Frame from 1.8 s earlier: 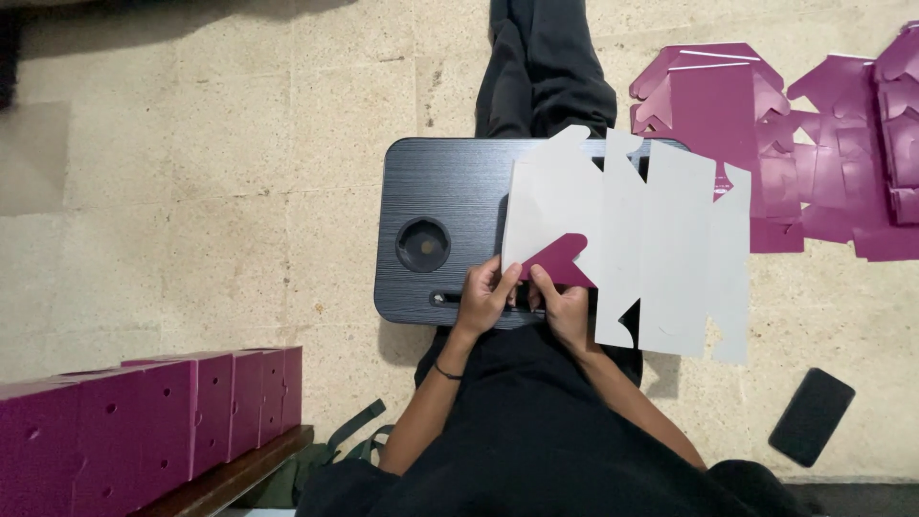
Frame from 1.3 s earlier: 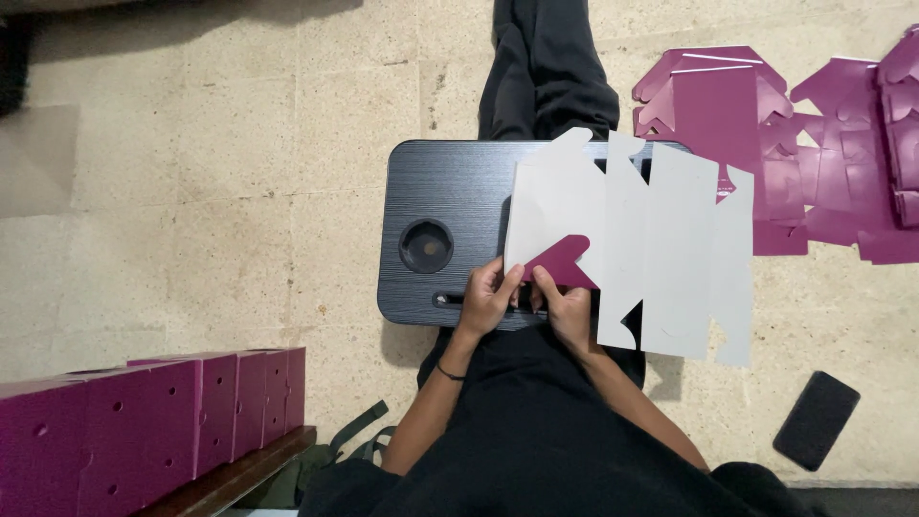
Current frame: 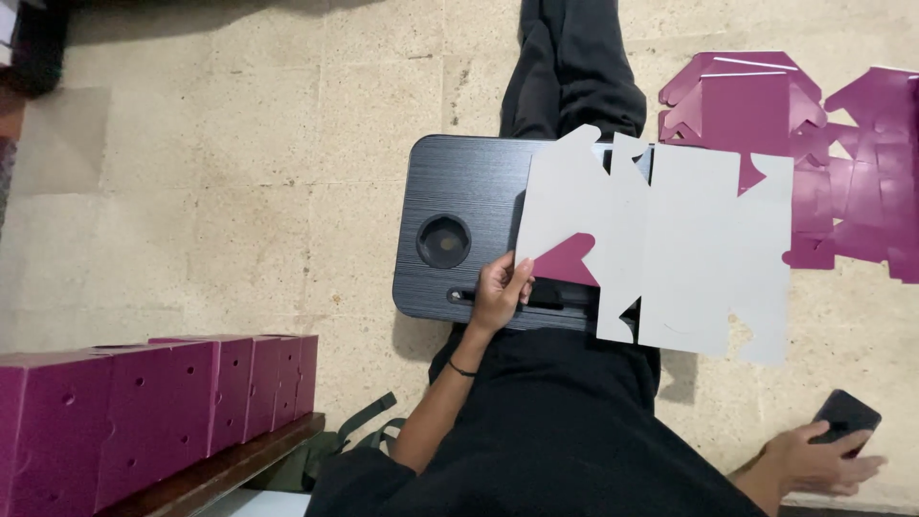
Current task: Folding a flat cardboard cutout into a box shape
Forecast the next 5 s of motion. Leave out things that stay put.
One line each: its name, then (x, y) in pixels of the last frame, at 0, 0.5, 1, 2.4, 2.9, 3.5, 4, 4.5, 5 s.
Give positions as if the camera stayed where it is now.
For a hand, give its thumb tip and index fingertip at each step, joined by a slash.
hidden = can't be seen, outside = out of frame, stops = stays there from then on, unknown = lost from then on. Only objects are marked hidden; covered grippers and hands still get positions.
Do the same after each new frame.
white and magenta cardboard cutout: (650, 244) (652, 243) (658, 244) (654, 249) (657, 239) (650, 222) (644, 221) (652, 260) (658, 272)
left hand: (531, 260)/(533, 278) (533, 259)/(536, 275) (536, 257)/(539, 275) (538, 266)/(537, 285) (540, 266)/(539, 285) (534, 260)/(539, 275) (527, 261)/(532, 280) (536, 269)/(538, 288) (555, 271)/(547, 298)

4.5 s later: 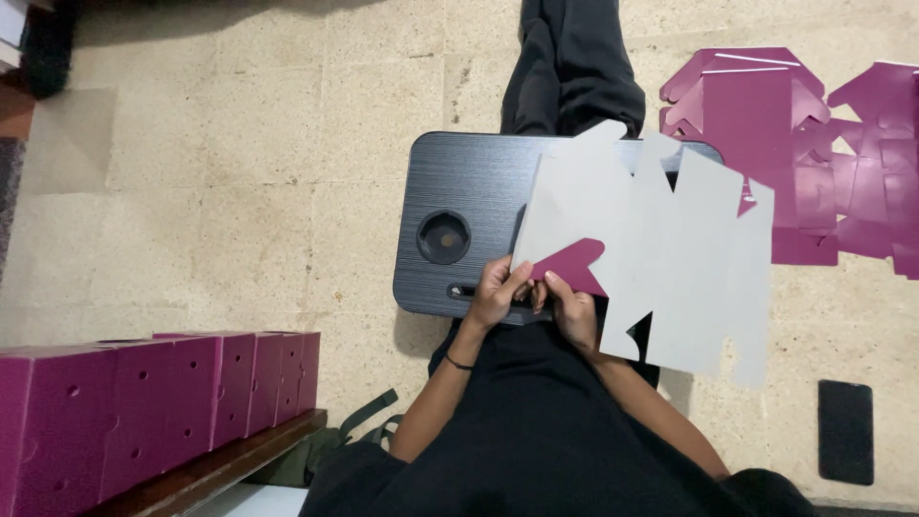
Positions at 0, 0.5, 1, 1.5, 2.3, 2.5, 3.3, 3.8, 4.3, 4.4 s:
white and magenta cardboard cutout: (642, 253) (648, 264) (643, 263) (634, 256) (617, 239) (615, 241) (599, 225) (595, 218) (581, 214) (581, 216)
left hand: (527, 262)/(530, 281) (544, 263)/(537, 290) (525, 257)/(528, 289) (513, 250)/(521, 286) (524, 256)/(524, 289) (525, 266)/(523, 291) (542, 270)/(536, 294) (550, 269)/(542, 300) (516, 257)/(512, 280) (512, 255)/(506, 279)
right hand: (547, 266)/(532, 298) (544, 268)/(533, 299) (561, 263)/(538, 299) (571, 260)/(544, 297) (557, 264)/(542, 288) (551, 264)/(536, 290) (550, 269)/(536, 295) (550, 268)/(534, 298) (530, 283)/(528, 292) (528, 287)/(532, 300)

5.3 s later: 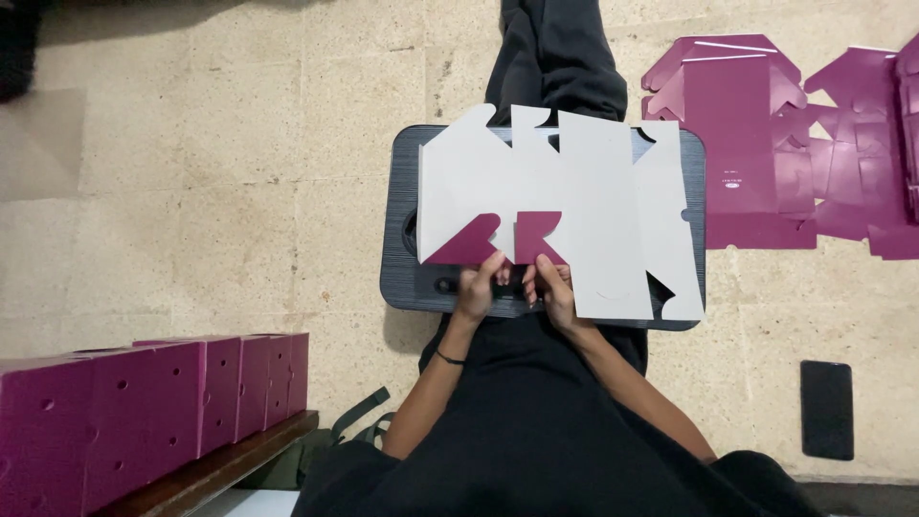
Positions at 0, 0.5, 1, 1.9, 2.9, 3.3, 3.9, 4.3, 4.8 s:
white and magenta cardboard cutout: (560, 210) (550, 212) (542, 209) (530, 200) (527, 201) (536, 204) (558, 204) (597, 186) (553, 217)
left hand: (503, 256)/(505, 272) (525, 261)/(521, 287) (516, 259)/(516, 283) (514, 259)/(518, 283) (525, 257)/(527, 282) (521, 266)/(521, 291) (514, 255)/(527, 278) (428, 307)/(487, 236) (543, 309)/(541, 295)
right hand: (539, 255)/(521, 278) (540, 259)/(519, 284) (537, 258)/(520, 279) (544, 257)/(524, 274) (551, 257)/(537, 271) (544, 260)/(540, 271) (545, 259)/(538, 269) (624, 249)/(624, 247) (628, 238)/(623, 244)

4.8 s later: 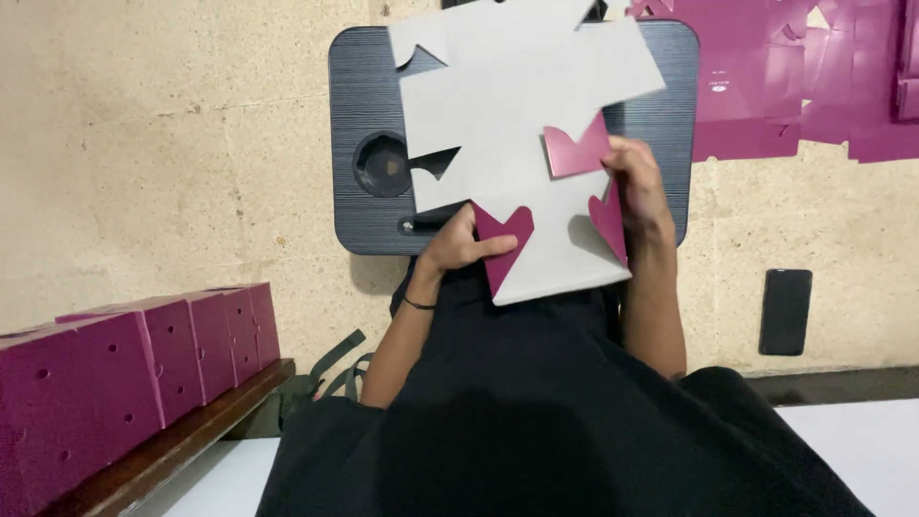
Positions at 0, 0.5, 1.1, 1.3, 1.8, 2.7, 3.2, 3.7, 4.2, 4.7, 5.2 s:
white and magenta cardboard cutout: (524, 136) (446, 110) (404, 154) (407, 158) (405, 164) (408, 156) (410, 157) (427, 143) (425, 144) (430, 139) (418, 144)
left hand: (516, 244)/(513, 228) (489, 205)/(486, 216) (471, 181)/(485, 212) (483, 181)/(490, 204) (485, 182)/(492, 199) (470, 180)/(487, 198) (475, 185)/(488, 196) (511, 195)/(508, 173) (502, 195)/(494, 171) (499, 185)/(487, 175) (498, 180)/(515, 196)
right hand: (607, 157)/(601, 164) (559, 179)/(546, 176) (490, 197)/(481, 194) (500, 184)/(486, 201) (514, 184)/(496, 194) (532, 178)/(502, 199) (511, 184)/(499, 200) (521, 169)/(509, 211) (522, 168)/(511, 211) (493, 187)/(492, 215) (524, 169)/(496, 201)

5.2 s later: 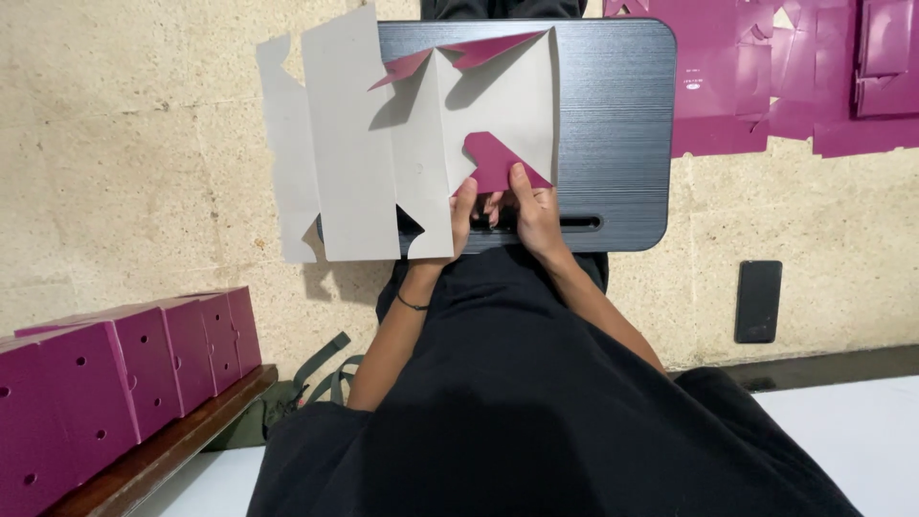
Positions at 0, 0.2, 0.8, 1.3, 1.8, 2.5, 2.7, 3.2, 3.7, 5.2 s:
white and magenta cardboard cutout: (408, 142) (404, 149) (403, 140) (403, 144) (399, 145) (392, 149) (391, 148) (393, 151) (394, 154) (393, 158)
left hand: (490, 178)/(506, 195) (494, 180)/(506, 195) (471, 177)/(480, 207) (477, 178)/(495, 196) (466, 173)/(487, 197) (461, 172)/(485, 193) stops
right hand: (515, 167)/(488, 199) (513, 168)/(487, 200) (526, 165)/(504, 200) (527, 165)/(507, 203) (520, 181)/(499, 198) (532, 177)/(509, 193) (529, 175)/(510, 194) stops

